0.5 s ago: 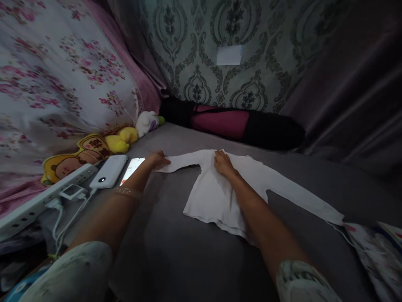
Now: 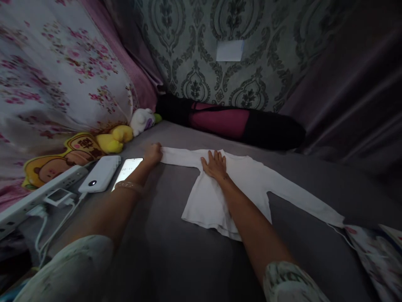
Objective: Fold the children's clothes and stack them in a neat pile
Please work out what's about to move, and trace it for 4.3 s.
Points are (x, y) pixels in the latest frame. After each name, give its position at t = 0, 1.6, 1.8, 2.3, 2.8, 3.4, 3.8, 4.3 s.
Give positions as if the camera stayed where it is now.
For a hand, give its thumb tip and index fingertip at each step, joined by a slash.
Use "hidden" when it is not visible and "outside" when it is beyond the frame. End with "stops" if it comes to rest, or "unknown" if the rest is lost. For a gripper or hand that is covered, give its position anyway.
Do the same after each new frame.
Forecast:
white long-sleeved child's shirt: (227, 190) (225, 189) (226, 190) (229, 192) (230, 196) (231, 198) (230, 195) (228, 190)
left hand: (160, 152)/(162, 148) (200, 167)/(195, 166) (198, 166)/(195, 166) (195, 186)/(187, 190) (194, 204)/(186, 206) (194, 208)/(196, 198) (186, 206)/(190, 199) (220, 189)/(224, 183)
right hand: (202, 158)/(210, 152) (265, 192)/(266, 193) (271, 192)/(272, 190) (265, 207)/(268, 218) (263, 231)/(269, 240) (270, 227)/(268, 223) (275, 239)/(265, 226) (233, 202)/(232, 189)

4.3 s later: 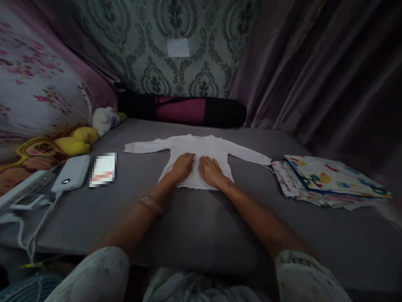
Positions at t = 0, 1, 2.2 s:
left hand: (191, 161)/(195, 156) (186, 162)/(183, 154) (185, 162)/(184, 154)
right hand: (201, 166)/(201, 159) (208, 170)/(210, 161) (263, 158)/(262, 156)

